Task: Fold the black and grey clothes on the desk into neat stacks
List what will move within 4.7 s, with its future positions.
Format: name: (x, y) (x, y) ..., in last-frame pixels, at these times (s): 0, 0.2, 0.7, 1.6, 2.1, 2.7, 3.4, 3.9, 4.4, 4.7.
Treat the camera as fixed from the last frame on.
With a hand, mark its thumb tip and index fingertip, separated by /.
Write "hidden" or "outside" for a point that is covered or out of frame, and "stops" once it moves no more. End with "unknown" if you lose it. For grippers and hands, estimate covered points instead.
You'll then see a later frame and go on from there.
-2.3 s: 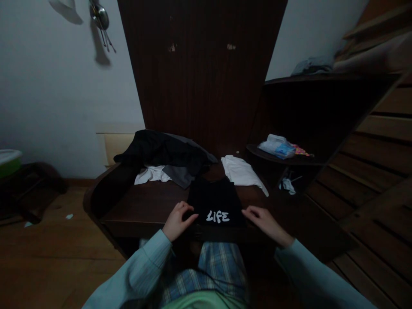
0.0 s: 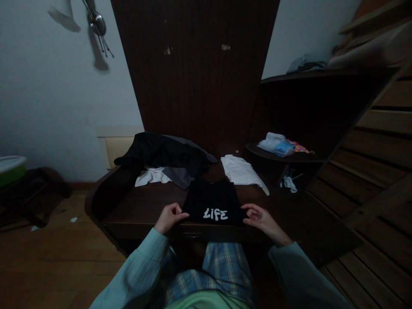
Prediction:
left hand: (190, 214)/(178, 215) (190, 210)/(185, 214) (197, 196)/(192, 199) (194, 195)/(184, 195) (193, 188)/(188, 185) (192, 190)/(195, 185) (191, 191)/(194, 185) stops
right hand: (243, 220)/(241, 210) (245, 212)/(240, 204) (235, 196)/(236, 193) (233, 198)/(238, 190) (232, 193)/(236, 186) (233, 192)/(230, 188) (232, 189)/(231, 184) (234, 188)/(232, 183) (236, 189)/(235, 187) (237, 189)/(237, 188)

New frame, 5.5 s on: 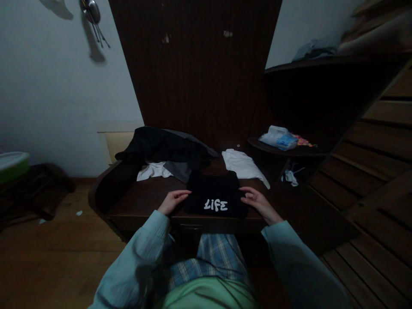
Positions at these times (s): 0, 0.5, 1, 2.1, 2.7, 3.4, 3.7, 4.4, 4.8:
black T-shirt with white LIFE lettering: (215, 194) (215, 195) (215, 193) (215, 194) (216, 196) (214, 195) (214, 196) (238, 177) (253, 154)
left hand: (189, 196)/(191, 193) (190, 194)/(192, 195) (191, 201)/(192, 196) (189, 209)/(193, 196) (189, 209)/(188, 194) (188, 197)/(184, 191) (196, 193)/(188, 184) (212, 174)/(216, 161) (233, 159)/(237, 148)
right hand: (241, 199)/(239, 190) (240, 198)/(236, 191) (241, 210)/(234, 195) (240, 214)/(236, 199) (243, 211)/(240, 199) (248, 199)/(246, 195) (234, 197)/(240, 198) (256, 170)/(251, 159) (271, 152)/(264, 146)

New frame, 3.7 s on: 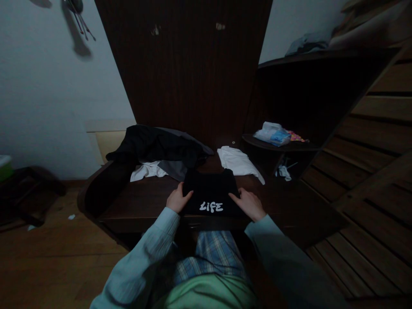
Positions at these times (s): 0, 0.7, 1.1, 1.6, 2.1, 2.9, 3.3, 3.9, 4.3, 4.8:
black T-shirt with white LIFE lettering: (210, 194) (232, 174) (247, 151) (237, 159) (236, 159) (240, 160) stops
black T-shirt with grey Nike logo: (158, 145) (158, 145) (158, 145) (158, 145) (158, 145) (158, 145) (161, 147) (160, 152) (166, 166) (171, 171)
left hand: (192, 192)/(183, 183) (207, 172)/(211, 159) (228, 156)/(231, 145) (229, 174)/(229, 164) (185, 171)/(187, 166) (186, 174)/(189, 170) (173, 174)/(175, 172) (146, 173)/(146, 170) (136, 170)/(141, 166) (161, 175)/(159, 170)
right hand: (230, 194)/(235, 195) (251, 166)/(246, 156) (265, 148)/(259, 143) (238, 161)/(239, 158) (243, 160)/(241, 161) (212, 166)/(211, 160) (192, 168)/(190, 161) (193, 163)/(196, 161) (203, 164)/(204, 164) (202, 164)/(205, 158)

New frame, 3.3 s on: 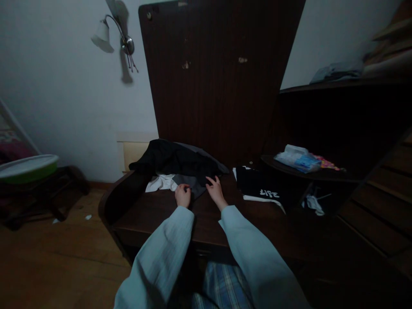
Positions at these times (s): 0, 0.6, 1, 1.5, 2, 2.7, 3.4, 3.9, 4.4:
black T-shirt with grey Nike logo: (178, 161) (177, 166) (181, 180) (185, 186) (191, 192) (201, 191) (228, 230) (226, 228) (206, 229)
left hand: (186, 189)/(188, 187) (161, 185)/(162, 182) (153, 181)/(158, 177) (175, 189)/(174, 183) (189, 196)/(191, 195) (159, 183)/(161, 183) (204, 211)/(204, 215) (200, 194)/(204, 186) (171, 186)/(170, 182)
right hand: (206, 185)/(205, 178) (208, 181)/(211, 179) (218, 183)/(219, 183) (217, 182)/(221, 177) (205, 193)/(204, 190) (230, 184)/(223, 181) unknown

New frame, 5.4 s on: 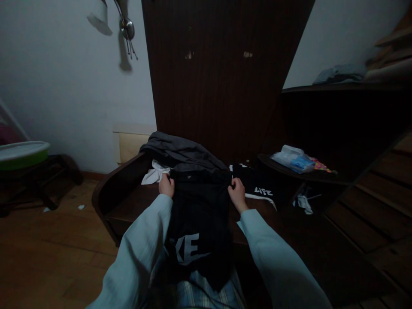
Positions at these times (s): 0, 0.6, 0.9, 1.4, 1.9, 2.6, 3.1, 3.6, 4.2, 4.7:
black T-shirt with grey Nike logo: (200, 225) (202, 231) (199, 232) (200, 234) (203, 231) (207, 230) (204, 236) (195, 225) (200, 228) (192, 220)
left hand: (170, 179)/(170, 175) (185, 185)/(183, 184) (180, 182)/(178, 183) (195, 180)/(196, 184) (186, 176)/(190, 174) (205, 193)/(203, 189) (199, 184)/(199, 185) (167, 176)/(172, 174) (190, 187)/(193, 190) (178, 180)/(179, 181)
right hand: (231, 187)/(233, 186) (229, 186)/(226, 186) (213, 196)/(214, 194) (199, 201)/(201, 192) unknown

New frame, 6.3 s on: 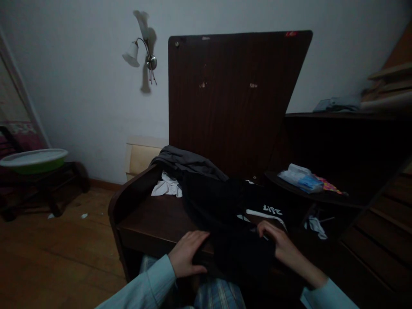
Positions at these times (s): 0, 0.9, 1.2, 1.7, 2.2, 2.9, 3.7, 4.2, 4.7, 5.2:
black T-shirt with grey Nike logo: (222, 221) (216, 228) (215, 235) (223, 233) (225, 233) (216, 233) (210, 240) (203, 245) (217, 249) (211, 252)
left hand: (206, 273)/(210, 233) (195, 262)/(210, 246) (189, 263)/(193, 253) (202, 241)/(206, 237) (165, 226)/(164, 214) (172, 217)/(168, 212) (161, 206)/(163, 204) (164, 217)/(165, 211) (186, 224)/(188, 216) (190, 235)/(192, 221)
right hand: (263, 241)/(262, 241) (256, 260)/(258, 263) (242, 259)/(243, 264) (266, 247)/(269, 254) (309, 261)/(310, 256) (261, 227)/(264, 224) (252, 224)/(253, 221) (235, 223)/(234, 225) (276, 207)/(275, 202) (218, 239)/(218, 222)

